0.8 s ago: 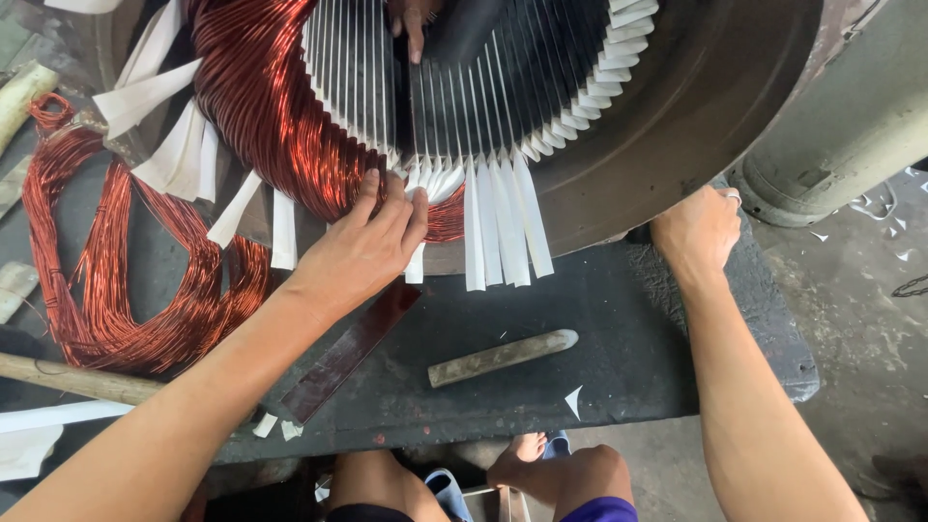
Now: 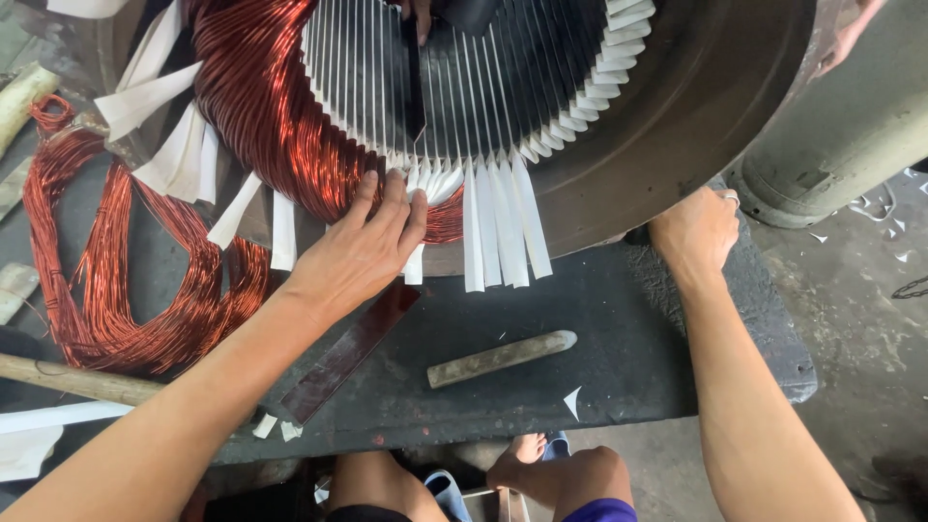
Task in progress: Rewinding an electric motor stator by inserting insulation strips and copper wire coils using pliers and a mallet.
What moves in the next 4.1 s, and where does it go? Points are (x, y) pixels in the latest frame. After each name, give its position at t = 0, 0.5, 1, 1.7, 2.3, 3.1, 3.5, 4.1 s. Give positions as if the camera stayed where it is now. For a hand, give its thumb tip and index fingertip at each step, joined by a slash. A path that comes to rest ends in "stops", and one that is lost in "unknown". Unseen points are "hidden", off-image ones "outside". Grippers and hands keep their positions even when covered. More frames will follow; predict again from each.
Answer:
right hand: (671, 200)/(678, 214) (679, 200)/(685, 210) (674, 202)/(681, 210) (670, 197)/(680, 207) (668, 196)/(679, 207) (666, 195)/(680, 209) (669, 194)/(680, 206) (674, 199)/(681, 195)

